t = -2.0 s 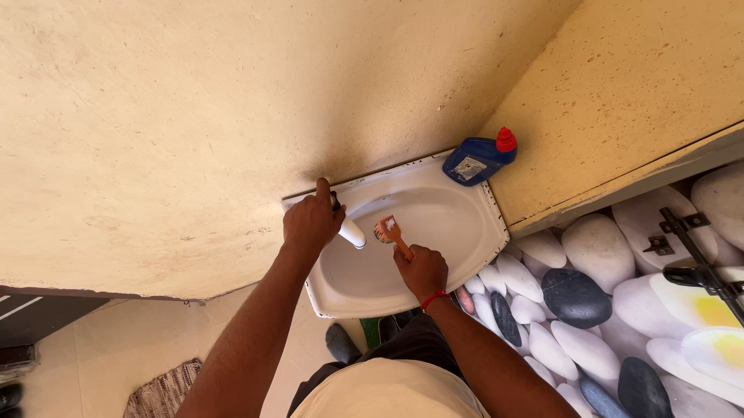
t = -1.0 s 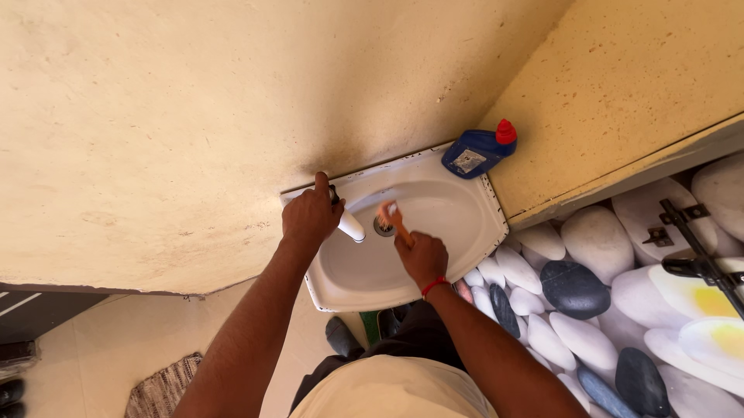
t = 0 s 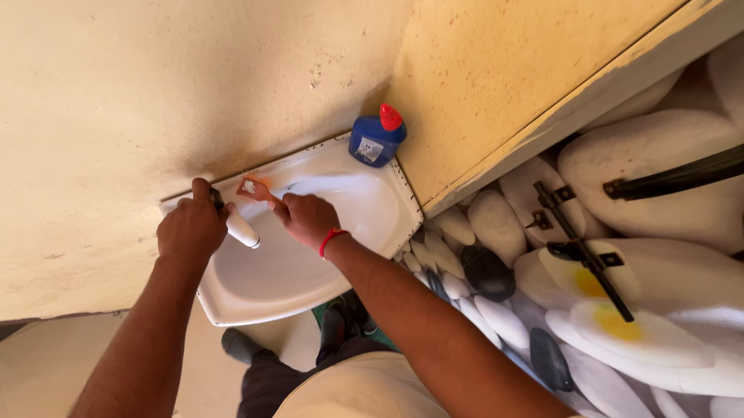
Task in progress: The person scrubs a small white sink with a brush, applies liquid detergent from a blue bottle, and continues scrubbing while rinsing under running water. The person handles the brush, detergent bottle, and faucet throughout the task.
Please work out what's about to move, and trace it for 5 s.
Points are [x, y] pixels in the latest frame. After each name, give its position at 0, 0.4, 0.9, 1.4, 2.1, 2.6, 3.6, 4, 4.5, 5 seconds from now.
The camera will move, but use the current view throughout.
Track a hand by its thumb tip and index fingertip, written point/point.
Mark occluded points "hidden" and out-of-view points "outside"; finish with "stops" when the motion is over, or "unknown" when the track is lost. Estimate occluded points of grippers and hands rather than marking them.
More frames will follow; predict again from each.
orange scrub brush: [269, 197] [263, 190] [267, 201] [265, 199] [267, 190] [267, 196] [255, 198] [255, 199] [290, 242] [282, 254]
black faucet knob: [215, 197] [215, 197] [215, 197] [215, 197] [215, 197] [215, 197] hidden hidden [227, 211] [216, 200]
left hand: [232, 205]/[203, 194] [228, 203]/[211, 190] [231, 198]/[206, 188] [221, 191]/[197, 185] [230, 197]/[197, 197] [239, 199]/[211, 197] [243, 204]/[222, 198] [238, 202]/[218, 197] [226, 211]/[220, 214] [235, 191]/[212, 217]
right hand: [272, 204]/[292, 218] [269, 194]/[289, 212] [279, 205]/[294, 215] [274, 206]/[287, 204] [273, 192]/[287, 203] [279, 197]/[296, 210] [272, 202]/[286, 215] [271, 201]/[285, 212] [307, 237]/[322, 252] [297, 255]/[308, 268]

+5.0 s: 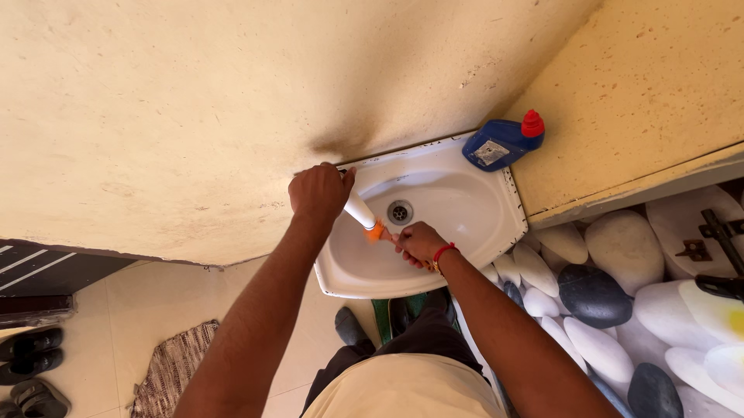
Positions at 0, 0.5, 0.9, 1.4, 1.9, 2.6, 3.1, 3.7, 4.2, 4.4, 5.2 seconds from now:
orange scrub brush: [388, 237] [423, 198] [393, 182] [426, 186] [427, 219] [426, 219] [440, 234] stops
blue detergent bottle: [500, 145] [500, 145] [500, 145] [500, 145] [500, 145] [500, 145] [500, 148] [432, 175] [423, 188] [420, 189] [415, 196]
red bottle cap: [532, 124] [532, 124] [532, 124] [532, 124] [532, 124] [532, 124] [533, 128] [450, 132] [419, 150] [414, 159] [404, 160]
left hand: [353, 170]/[328, 191] [350, 171]/[329, 203] [347, 172]/[331, 203] [348, 171]/[328, 207] [342, 190]/[344, 172] [346, 204]/[345, 168] [351, 181]/[332, 183] [347, 177]/[331, 166] [356, 185]/[364, 164] [409, 176]/[410, 145] [401, 157]/[392, 160]
right hand: [391, 239]/[399, 253] [415, 207]/[427, 210] [398, 187]/[404, 198] [425, 185]/[428, 206] [425, 226]/[435, 230] [425, 237]/[439, 227] [484, 160]/[534, 151] [433, 178]/[445, 166] [426, 193]/[437, 177] [423, 196]/[434, 179] [414, 197]/[429, 179]

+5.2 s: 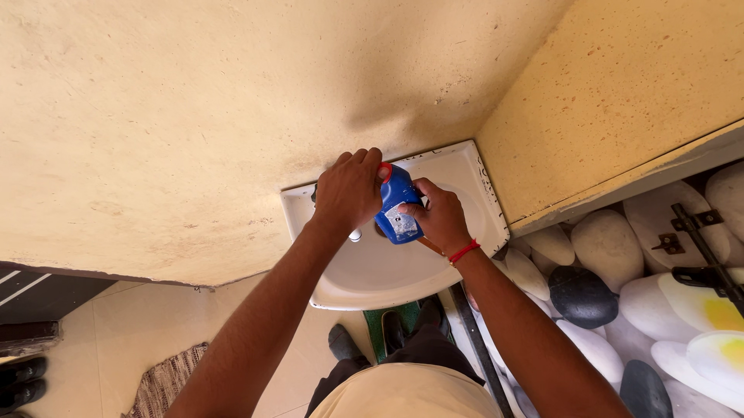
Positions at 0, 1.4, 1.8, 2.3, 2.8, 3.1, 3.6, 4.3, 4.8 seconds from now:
blue detergent bottle: [398, 207] [393, 218] [400, 214] [405, 212] [414, 210] [406, 203] [412, 198] [446, 210] [468, 207]
red bottle cap: [382, 172] [373, 188] [370, 177] [366, 184] [346, 176] [347, 182] [348, 186] [365, 184] [376, 185]
left hand: [382, 170]/[373, 174] [379, 164]/[364, 195] [374, 186]/[371, 171] [363, 166]/[359, 197] [339, 159]/[337, 193] [338, 166]/[341, 200] [338, 170]/[339, 204] [358, 168]/[356, 201] [372, 172]/[370, 200]
right hand: [397, 209]/[411, 191] [396, 216]/[408, 199] [400, 211]/[412, 192] [406, 211]/[417, 194] [412, 210]/[422, 191] [408, 205]/[415, 190] [412, 198]/[423, 189] [438, 201]/[452, 193] [461, 195]/[479, 192]

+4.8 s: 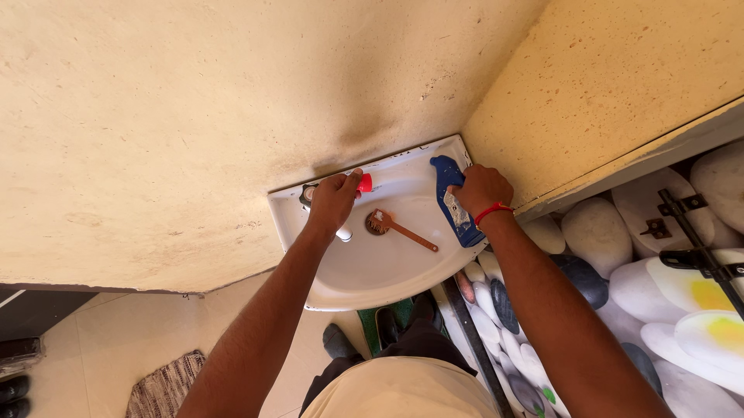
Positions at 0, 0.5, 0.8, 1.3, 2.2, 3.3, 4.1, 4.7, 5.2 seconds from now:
blue detergent bottle: [457, 202] [402, 211] [384, 216] [375, 222] [412, 212] [389, 214] [436, 202] [441, 206] [382, 220]
red bottle cap: [364, 183] [359, 183] [354, 189] [356, 188] [346, 181] [330, 208] stops
left hand: [358, 170]/[358, 198] [354, 173]/[352, 194] [349, 177]/[347, 198] [353, 176]/[351, 199] [341, 175]/[332, 191] [336, 205]/[318, 208] [341, 207]/[321, 215] stops
right hand: [449, 190]/[467, 187] [394, 202]/[406, 190] [377, 207]/[387, 197] [364, 210]/[376, 203] [404, 201]/[419, 192] [383, 205]/[395, 191] [431, 191]/[446, 191] [435, 193]/[447, 193] [374, 209]/[386, 202]

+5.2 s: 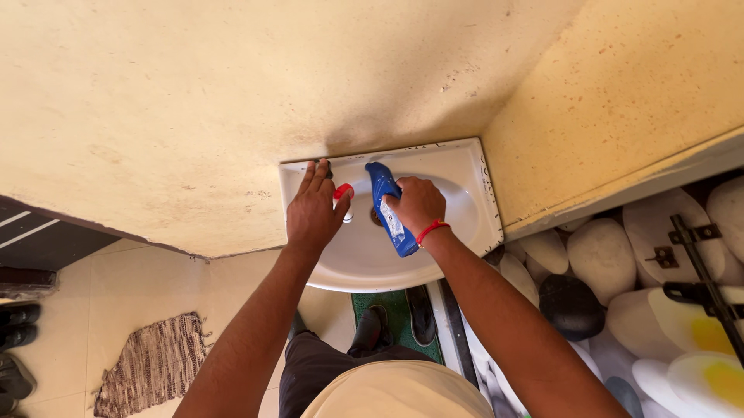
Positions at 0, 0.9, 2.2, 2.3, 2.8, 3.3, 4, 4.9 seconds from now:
blue detergent bottle: [391, 210] [391, 203] [432, 205] [417, 210] [381, 217] [386, 220] [456, 209] [407, 194]
right hand: [385, 198]/[397, 193] [385, 191]/[395, 187] [427, 193]/[439, 189] [411, 197]/[422, 192] [373, 206]/[389, 204] [379, 208]/[395, 203] [447, 196]/[465, 186] [394, 185]/[407, 166]

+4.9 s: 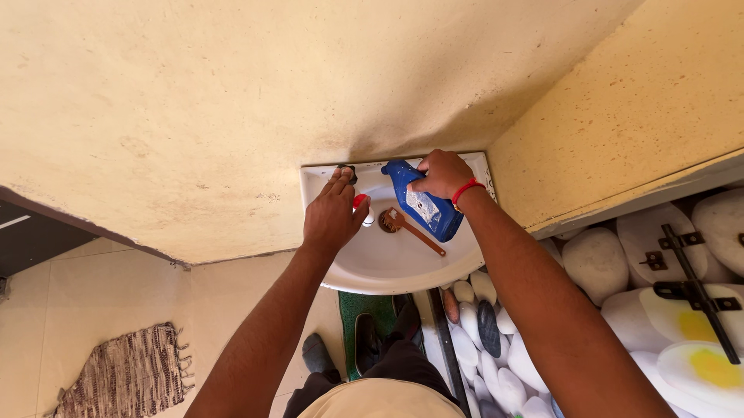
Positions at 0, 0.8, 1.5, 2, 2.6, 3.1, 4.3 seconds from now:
blue detergent bottle: [422, 201] [441, 206] [474, 215] [447, 204] [484, 204] [490, 201] [400, 187]
red bottle cap: [360, 201] [362, 202] [367, 202] [413, 214] [458, 174] [479, 161] [472, 168]
left hand: [366, 199]/[350, 203] [368, 198]/[351, 201] [370, 197]/[354, 201] [411, 220]/[397, 215] [450, 181]/[441, 176] [472, 170]/[466, 160] [402, 220]/[388, 223]
right hand: [411, 192]/[422, 175] [431, 196]/[442, 181] [467, 201]/[485, 191] [449, 194]/[461, 194] [485, 192]/[499, 195] [490, 193]/[503, 195] [416, 196]/[419, 203]

